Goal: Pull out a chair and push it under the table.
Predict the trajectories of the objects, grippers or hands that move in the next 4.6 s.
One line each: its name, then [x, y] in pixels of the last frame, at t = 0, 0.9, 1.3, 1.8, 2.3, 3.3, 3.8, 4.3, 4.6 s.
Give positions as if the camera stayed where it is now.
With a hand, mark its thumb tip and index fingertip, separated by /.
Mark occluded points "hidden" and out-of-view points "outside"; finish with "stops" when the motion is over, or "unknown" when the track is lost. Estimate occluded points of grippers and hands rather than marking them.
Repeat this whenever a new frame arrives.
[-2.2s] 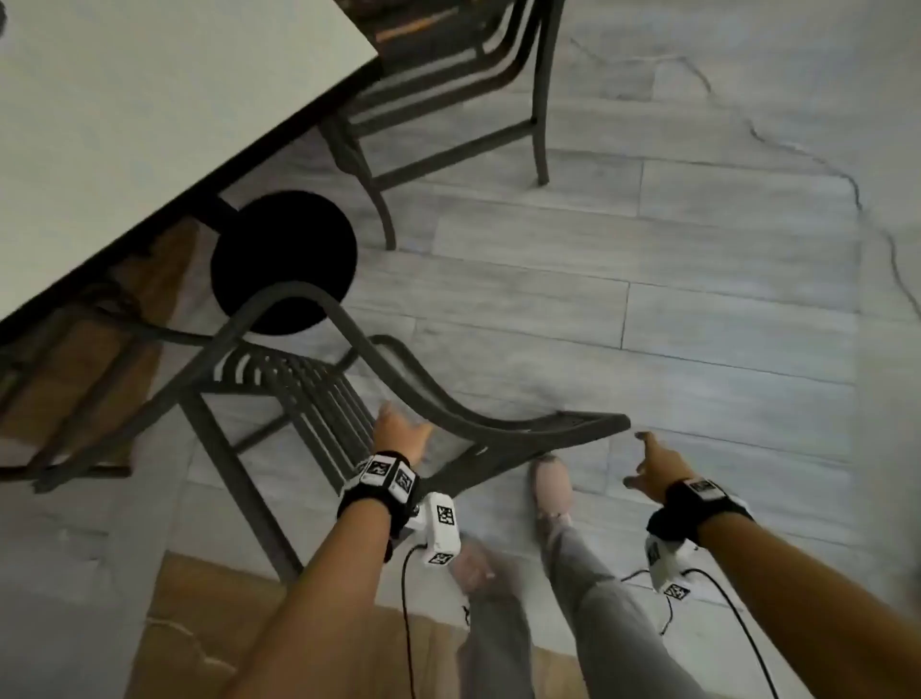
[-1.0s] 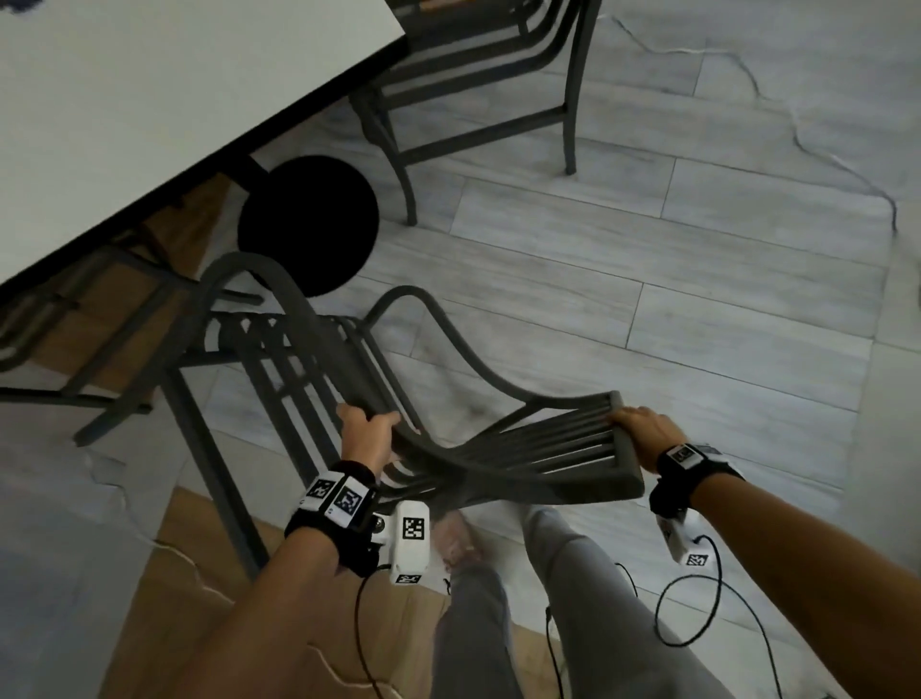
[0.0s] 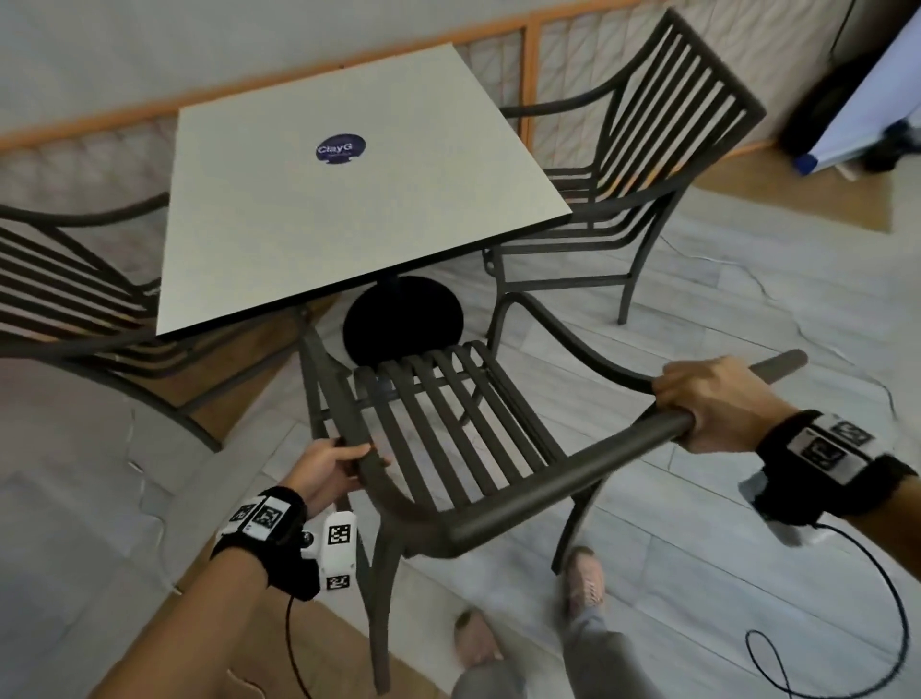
dark slatted metal armchair: [482, 454] [438, 508] [431, 499] [422, 493] [425, 482] [407, 393] [410, 384] [396, 380] [389, 370]
left hand: [369, 451]/[378, 448] [289, 497]/[301, 490] [302, 492]/[294, 489] [351, 517]/[359, 488] [315, 656]/[372, 577] [306, 468]/[348, 448] [320, 448]/[351, 431] [287, 471]/[304, 446] [132, 458]/[146, 445]
right hand: [681, 432]/[680, 429] [495, 631]/[500, 607] [461, 616]/[462, 595] [462, 578]/[450, 558] [501, 541]/[475, 524] [457, 423]/[471, 411] [467, 406]/[481, 397] [346, 430]/[356, 414] [168, 434]/[191, 423]

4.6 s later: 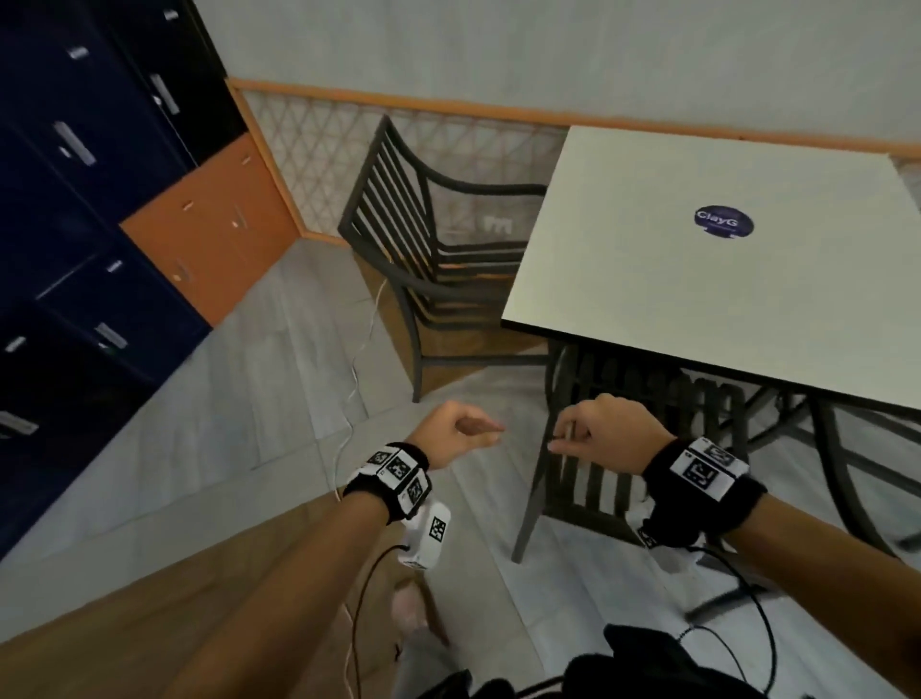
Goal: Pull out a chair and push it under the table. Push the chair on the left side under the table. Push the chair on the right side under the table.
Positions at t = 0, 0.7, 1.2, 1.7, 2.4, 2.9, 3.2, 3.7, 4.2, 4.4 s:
dark slatted metal armchair: [439, 259] [439, 259] [434, 254] [450, 249] [474, 253] stops
left hand: [495, 439]/[501, 431] [364, 267]/[350, 260] [362, 247]/[354, 246] [370, 222]/[368, 221] [389, 211]/[387, 211] [391, 209]/[387, 216] [402, 242]/[409, 233] [465, 274]/[478, 273] [745, 340]/[770, 352] outside
right hand: [548, 447]/[560, 443] [448, 309]/[451, 313] [464, 298]/[474, 285] [471, 279]/[477, 278] [485, 277]/[491, 274] [482, 282]/[488, 269] [463, 272]/[466, 256] [531, 298]/[539, 275] outside outside

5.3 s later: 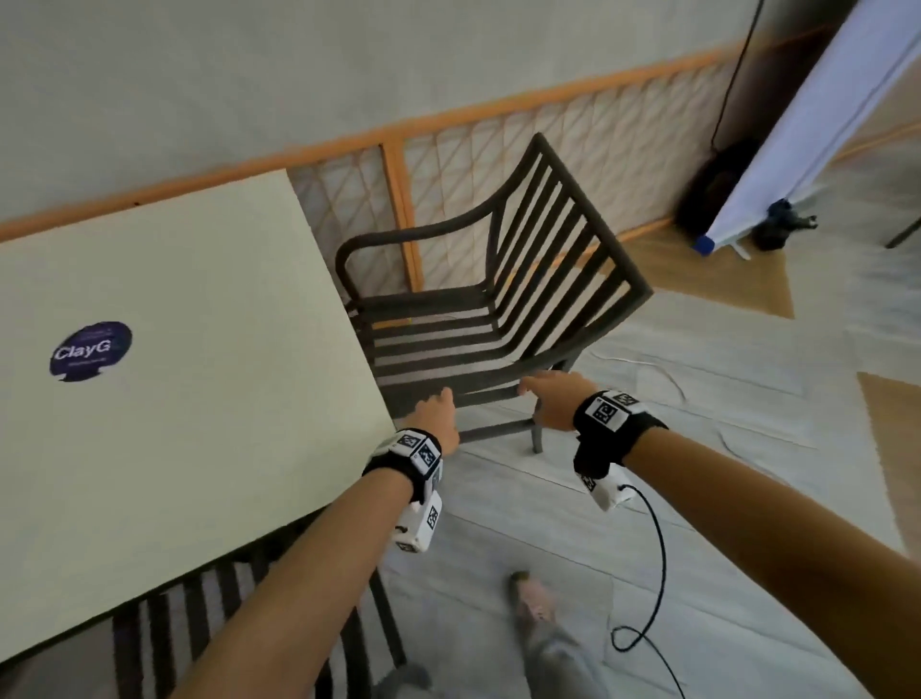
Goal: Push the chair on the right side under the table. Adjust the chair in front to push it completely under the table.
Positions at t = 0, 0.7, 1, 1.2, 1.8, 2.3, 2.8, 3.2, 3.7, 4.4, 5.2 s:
dark slatted metal armchair: [216, 627] [216, 627] [216, 627] [216, 627] [216, 627] [216, 627] [216, 627] [216, 627] [216, 627] outside outside
dark slatted metal armchair: [497, 310] [508, 296] [500, 300] [488, 293] [465, 288] [449, 293] [448, 293] [452, 302] stops
left hand: [454, 432]/[446, 396] [463, 390]/[454, 376] [461, 387]/[456, 379] [456, 381]/[450, 374] [439, 378]/[431, 369] [409, 400]/[411, 384] [426, 413]/[410, 381] [453, 427]/[448, 410] outside outside outside
right hand: [534, 413]/[519, 390] [543, 371]/[529, 355] [540, 367]/[527, 353] [530, 355]/[520, 344] [508, 342]/[497, 332] [486, 356]/[475, 345] [482, 356]/[473, 343] [466, 384]/[449, 369] outside outside outside

